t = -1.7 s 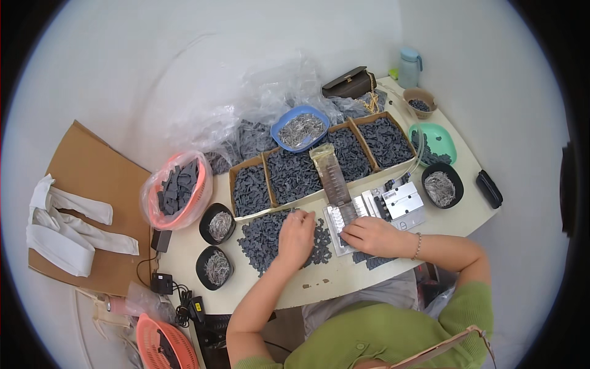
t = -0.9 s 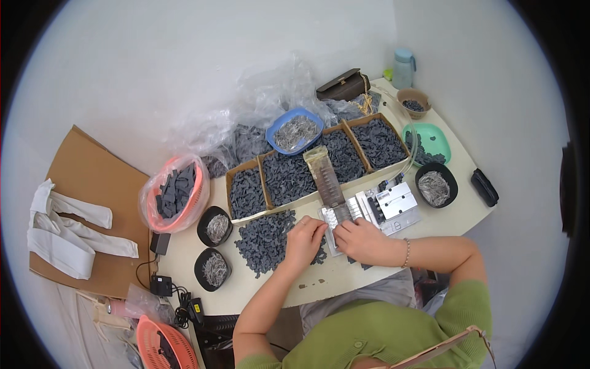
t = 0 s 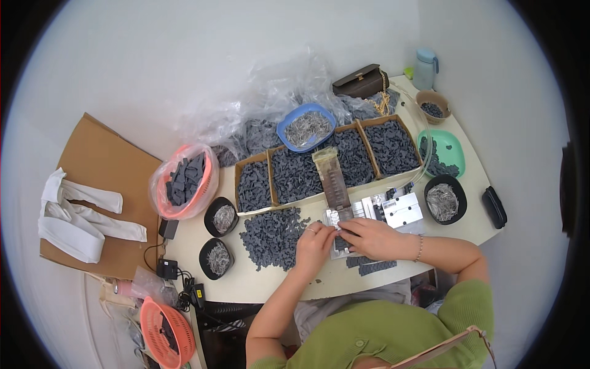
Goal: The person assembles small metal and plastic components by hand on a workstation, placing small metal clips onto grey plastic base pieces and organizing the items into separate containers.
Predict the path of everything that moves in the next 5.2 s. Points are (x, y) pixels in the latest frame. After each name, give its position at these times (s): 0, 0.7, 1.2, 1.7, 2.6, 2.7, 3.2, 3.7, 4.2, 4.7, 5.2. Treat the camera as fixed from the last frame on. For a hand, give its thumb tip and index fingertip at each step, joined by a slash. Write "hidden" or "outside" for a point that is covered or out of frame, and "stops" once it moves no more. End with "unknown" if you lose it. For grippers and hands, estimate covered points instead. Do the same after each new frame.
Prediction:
left hand: (334, 232)/(333, 228) (319, 251)/(318, 242) (303, 226)/(301, 222) (331, 222)/(330, 220) (305, 237)/(306, 231) (301, 229)/(300, 225) (322, 220)/(322, 216) (331, 222)/(336, 216) (329, 239)/(337, 223) (221, 249)/(217, 244) (221, 252)/(219, 251)
right hand: (353, 247)/(343, 234) (314, 222)/(309, 220) (350, 239)/(342, 231) (346, 239)/(341, 233) (311, 227)/(311, 221) (315, 224)/(316, 218) (350, 233)/(341, 221) (348, 236)/(342, 226) (451, 152)/(447, 150) (355, 218)/(348, 214) (345, 235)/(337, 221)

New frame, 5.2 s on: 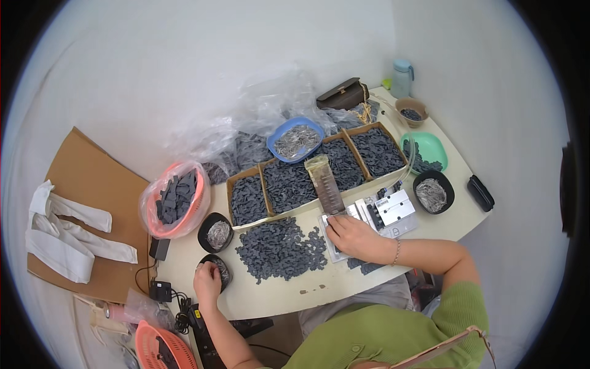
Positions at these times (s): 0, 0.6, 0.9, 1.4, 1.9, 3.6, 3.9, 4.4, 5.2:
left hand: (217, 270)/(214, 269) (206, 270)/(204, 271) (316, 249)/(315, 248) (348, 258)/(349, 245) (292, 247)/(286, 232) (281, 229)/(278, 229) (343, 240)/(342, 237) (333, 236)/(330, 222) (343, 241)/(335, 220)
right hand: (342, 239)/(332, 226) (427, 199)/(425, 194) (428, 194)/(427, 191) (441, 190)/(440, 188) (359, 246)/(354, 240) (305, 142)/(305, 141) (322, 177)/(322, 175) (345, 225)/(341, 218) (358, 224)/(347, 215)

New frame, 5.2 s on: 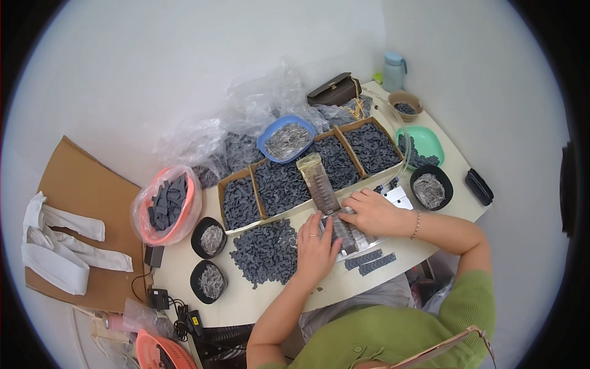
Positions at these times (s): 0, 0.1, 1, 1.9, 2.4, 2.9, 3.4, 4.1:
hinged brown metal jig lid: (318, 184) (318, 184) (318, 184) (319, 185) (337, 231) (338, 230) (340, 230) (318, 186)
left hand: (340, 242)/(330, 221) (341, 243)/(331, 221) (347, 255)/(341, 235) (326, 237)/(320, 220) (304, 238)/(304, 227) (305, 236)/(306, 226) (310, 237)/(310, 227) (335, 255)/(332, 244)
right hand: (354, 224)/(342, 215) (356, 228)/(343, 219) (348, 233)/(344, 226) (315, 169)/(317, 157) (356, 271)/(347, 264) (354, 273)/(345, 263) (354, 271)/(345, 266) (323, 175)/(316, 154)

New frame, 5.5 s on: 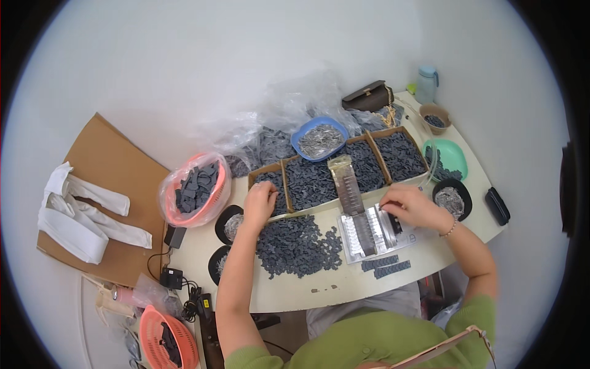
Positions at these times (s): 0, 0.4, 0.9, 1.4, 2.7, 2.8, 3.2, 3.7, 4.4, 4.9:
left hand: (275, 194)/(274, 192) (355, 265)/(359, 253) (315, 204)/(313, 200) (329, 206)/(331, 200) (325, 224)/(324, 222) (321, 225)/(324, 220) (321, 233)/(322, 229) (344, 231)/(347, 228) (353, 256)/(359, 240) (311, 246)/(317, 240)
right hand: (386, 210)/(385, 206) (371, 244)/(368, 238) (369, 261)/(366, 255) (370, 180)/(369, 181) (366, 251)/(357, 243) (355, 246)/(348, 241) (340, 234)/(343, 229) (356, 241)/(357, 236) (349, 230)/(345, 226) (343, 225)/(344, 221)

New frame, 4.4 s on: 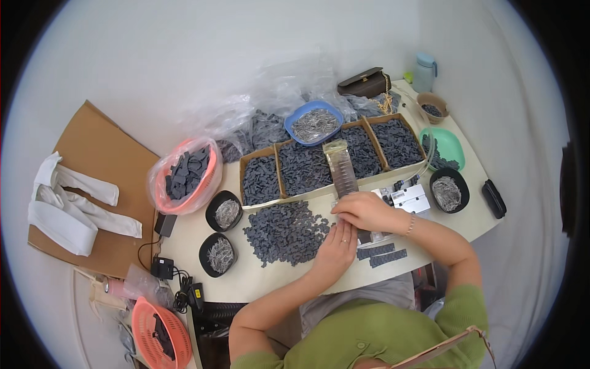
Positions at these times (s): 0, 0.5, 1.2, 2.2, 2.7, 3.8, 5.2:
left hand: (346, 244)/(352, 227) (303, 234)/(309, 228) (342, 229)/(347, 218) (339, 218)/(345, 211) (340, 231)/(346, 216) (220, 247)/(217, 246) (357, 246)/(347, 212)
right hand: (342, 217)/(338, 213) (336, 212)/(337, 208) (397, 191)/(389, 182) (444, 142)/(444, 141) (355, 205)/(352, 200) (364, 213)/(353, 202) (372, 236)/(367, 229)

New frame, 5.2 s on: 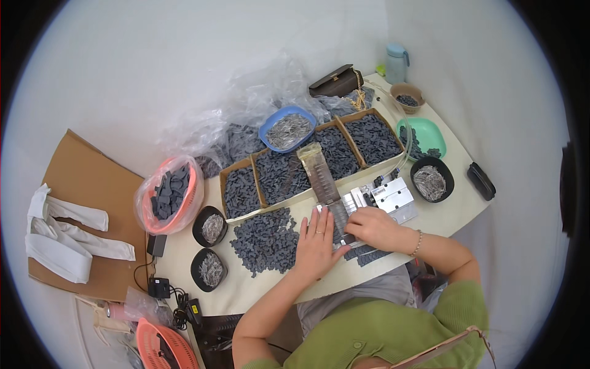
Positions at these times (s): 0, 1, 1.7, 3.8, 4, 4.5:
left hand: (345, 246)/(330, 214) (217, 234)/(216, 234) (293, 235)/(290, 233) (335, 234)/(334, 216) (339, 237)/(337, 217) (355, 250)/(342, 225)
right hand: (357, 235)/(352, 229) (332, 176)/(328, 173) (295, 139)/(296, 135) (349, 220)/(340, 206) (348, 221)/(339, 206) (359, 229)/(345, 217)

